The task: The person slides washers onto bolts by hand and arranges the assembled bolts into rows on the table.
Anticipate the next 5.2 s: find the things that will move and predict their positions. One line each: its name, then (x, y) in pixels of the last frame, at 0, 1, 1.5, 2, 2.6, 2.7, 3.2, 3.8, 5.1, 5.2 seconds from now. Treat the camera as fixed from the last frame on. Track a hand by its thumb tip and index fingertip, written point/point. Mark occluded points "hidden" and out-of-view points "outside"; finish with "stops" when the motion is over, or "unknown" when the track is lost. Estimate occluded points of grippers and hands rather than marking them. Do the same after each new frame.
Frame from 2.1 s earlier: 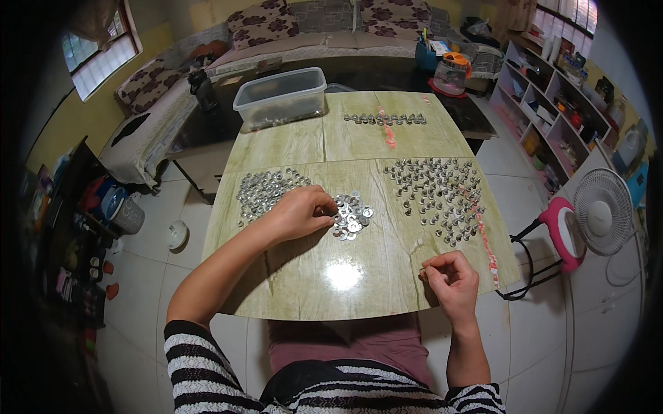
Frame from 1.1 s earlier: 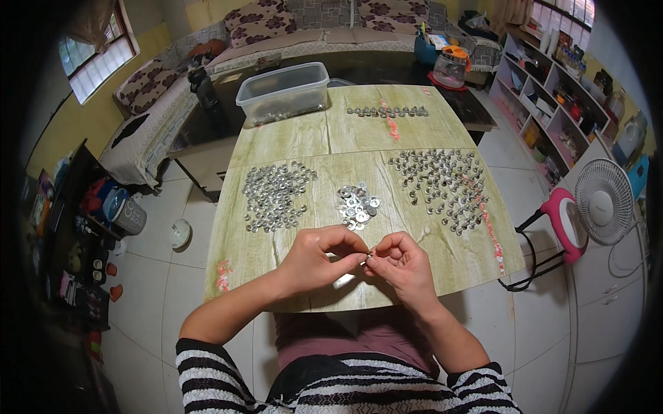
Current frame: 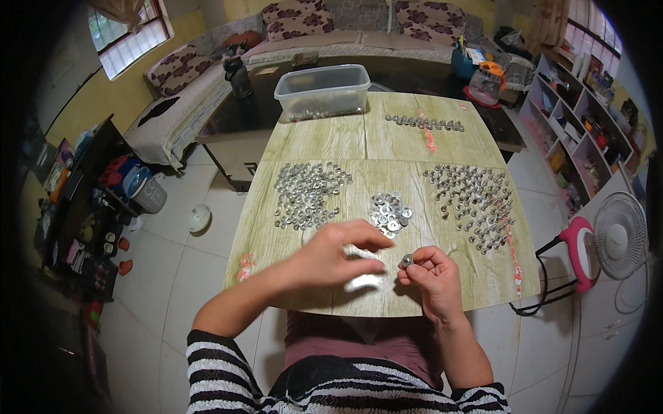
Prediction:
small silver bolt: (406, 262) (396, 265) (397, 266) (397, 266) (404, 249) (408, 240) (404, 233) (405, 241) stops
flat silver washer: (406, 261) (396, 264) (396, 266) (396, 266) (403, 249) (407, 240) (403, 233) (404, 241) stops
small silver nut: hidden (384, 256) (395, 264) (395, 265) (401, 249) (405, 239) (401, 233) (402, 240) stops
left hand: (379, 264)/(385, 243) (378, 259)/(381, 251) (389, 266)/(392, 258) (389, 269)/(394, 260) (394, 250)/(396, 241) (397, 241)/(401, 231) (397, 237)/(401, 227) (393, 242)/(397, 236) (398, 241)/(400, 215) (398, 246)/(400, 224)
right hand: (410, 266)/(411, 258) (402, 271)/(403, 261) (402, 269)/(401, 261) (404, 267)/(402, 261) (411, 250)/(409, 245) (415, 241)/(413, 236) (410, 235)/(407, 230) (410, 244)/(410, 241) stops

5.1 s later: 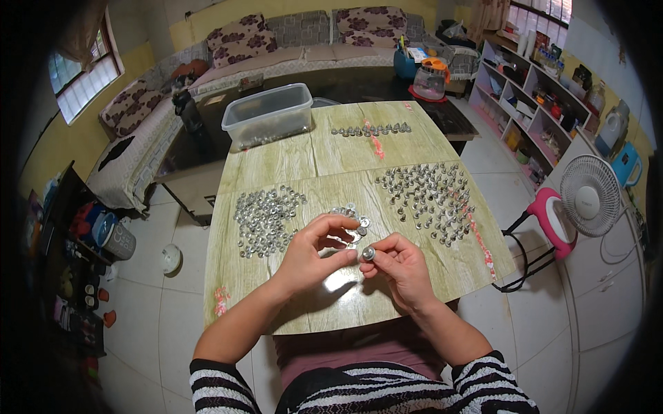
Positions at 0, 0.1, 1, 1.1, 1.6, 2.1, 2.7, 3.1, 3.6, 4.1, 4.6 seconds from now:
small silver bolt: (368, 254) (367, 254) (366, 254) (367, 255) (369, 257) (368, 256) (368, 254) (370, 257) (374, 255) (377, 260) (382, 261)
flat silver washer: (368, 254) (366, 254) (365, 254) (367, 255) (368, 257) (367, 257) (367, 253) (369, 257) (369, 256) (373, 264) (379, 265)
small silver nut: (368, 254) (364, 254) (363, 254) (365, 255) (366, 257) (366, 257) (366, 253) (368, 257) (368, 256) (372, 264) (378, 265)
left hand: (357, 253)/(355, 227) (359, 257)/(357, 236) (360, 261)/(363, 244) (361, 259)/(362, 243) (363, 262)/(362, 247) (363, 260)/(362, 244) (363, 259)/(362, 245) (361, 259)/(361, 249) (360, 263)/(360, 256) (366, 267)/(366, 260) (370, 270)/(372, 262)
right hand: (373, 254)/(369, 249) (375, 254)/(371, 248) (373, 256)/(369, 252) (374, 256)/(370, 252) (373, 257)/(370, 253) (373, 255)/(371, 253) (373, 255)/(371, 253) (375, 254)/(372, 252) (378, 256)/(371, 257) (379, 262)/(376, 265) (387, 262)/(378, 280)

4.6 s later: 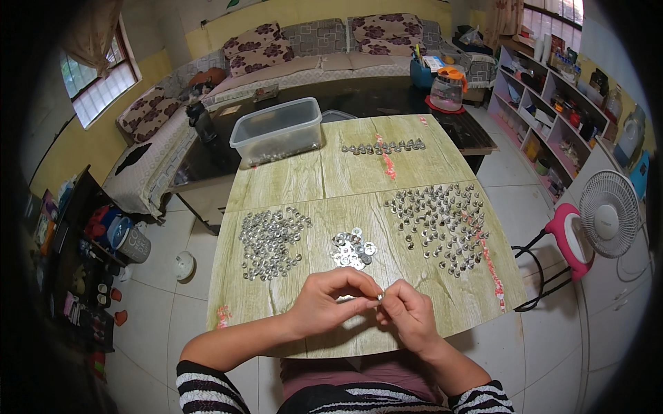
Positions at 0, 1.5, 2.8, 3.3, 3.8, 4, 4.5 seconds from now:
small silver bolt: (380, 297) (349, 151) (346, 155) stops
flat silver washer: (380, 297) (349, 151) hidden hidden hidden hidden hidden
small silver bolt: hidden hidden (455, 275) (459, 273) (427, 299) (410, 301) (377, 305)
flat silver washer: hidden hidden hidden hidden (343, 237) (340, 240) (375, 305)
left hand: (370, 303)/(372, 294) (344, 153)/(347, 146) (318, 270)/(318, 262) (321, 255)/(321, 247) (338, 241)/(339, 233) (337, 243)/(337, 236) (367, 306)/(371, 298)
right hand: (389, 294)/(380, 310) (396, 321)/(403, 319) (458, 281)/(465, 275) (463, 277)/(467, 276) (427, 302)/(431, 295) (413, 303)/(415, 295) (378, 308)/(382, 302)

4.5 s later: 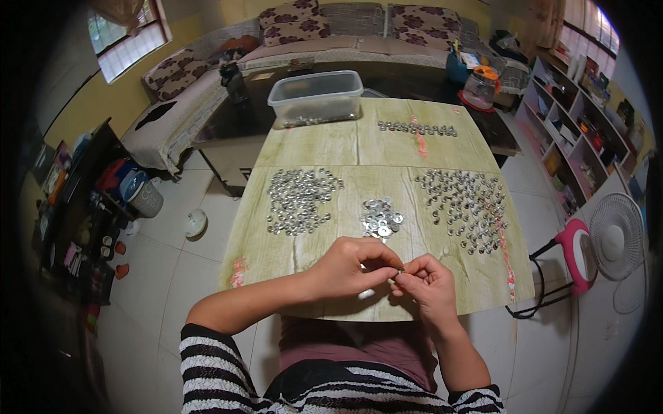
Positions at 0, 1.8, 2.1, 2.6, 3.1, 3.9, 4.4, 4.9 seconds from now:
small silver bolt: (399, 273) (391, 269) (389, 269) (387, 271) (387, 272) (380, 291) (392, 298) (396, 283)
flat silver washer: (398, 272) (391, 268) (389, 269) (386, 271) (386, 272) (379, 291) (391, 299) (395, 283)
small silver nut: hidden (384, 264) (384, 267) (383, 270) (385, 272) (377, 290) (390, 299) (394, 283)
left hand: (390, 271)/(395, 264) (378, 265)/(383, 257) (377, 270)/(382, 261) (377, 272)/(382, 263) (378, 276)/(381, 268) (374, 292)/(378, 284) (380, 301)/(386, 292) (388, 286)/(391, 269)
right hand: (399, 276)/(404, 271) (398, 272)/(398, 264) (396, 273)/(397, 263) (393, 275)/(392, 267) (392, 276)/(391, 268) (385, 291)/(381, 286) (395, 301)/(391, 294) (399, 283)/(398, 279)

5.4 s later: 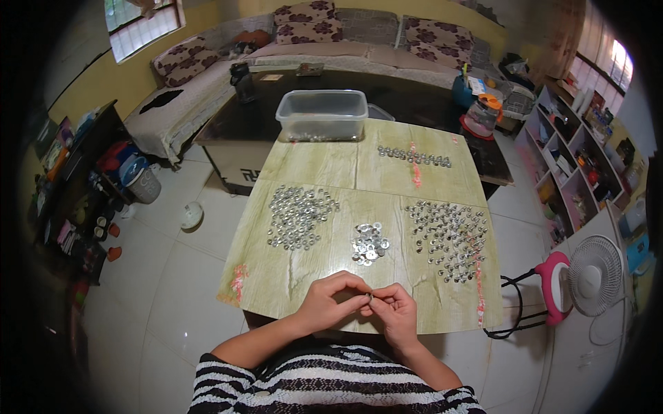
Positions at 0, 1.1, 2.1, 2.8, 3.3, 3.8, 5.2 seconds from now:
small silver bolt: (371, 297) (372, 290) (374, 293) (374, 294) (375, 289) (374, 283) (396, 287)
flat silver washer: (370, 297) (371, 290) (373, 293) (373, 294) (374, 289) (373, 283) hidden
small silver nut: (369, 297) (369, 291) (371, 293) (372, 294) (373, 289) (372, 283) hidden
left hand: (362, 300)/(365, 290) (368, 295)/(368, 283) (368, 298)/(370, 287) (369, 297)/(369, 288) (369, 293)/(369, 283) (367, 286)/(367, 273) (386, 289)/(390, 279)

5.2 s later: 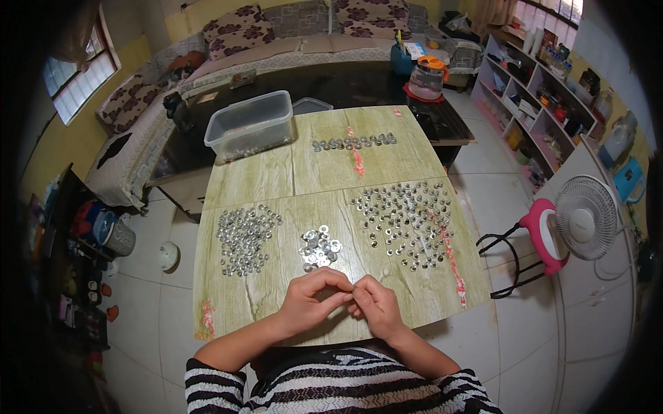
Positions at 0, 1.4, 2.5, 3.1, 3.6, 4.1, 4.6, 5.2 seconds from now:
small silver bolt: (353, 293) (377, 144) (398, 145) stops
small silver bolt: hidden hidden hidden hidden (414, 267) (407, 260) (359, 300) (350, 305)
left hand: (345, 296)/(346, 286) (372, 155)/(373, 146) (394, 146)/(397, 139) (365, 155)/(365, 149) (288, 249)/(288, 239) (242, 269)/(241, 259) (262, 267)/(259, 259) (274, 262)/(270, 259)
right hand: (359, 285)/(352, 297) (360, 305)/(367, 306) (355, 313)/(362, 312) (355, 313)/(360, 311) (414, 273)/(420, 266) (412, 264)/(415, 260) (361, 299)/(368, 293) (352, 308)/(355, 302)

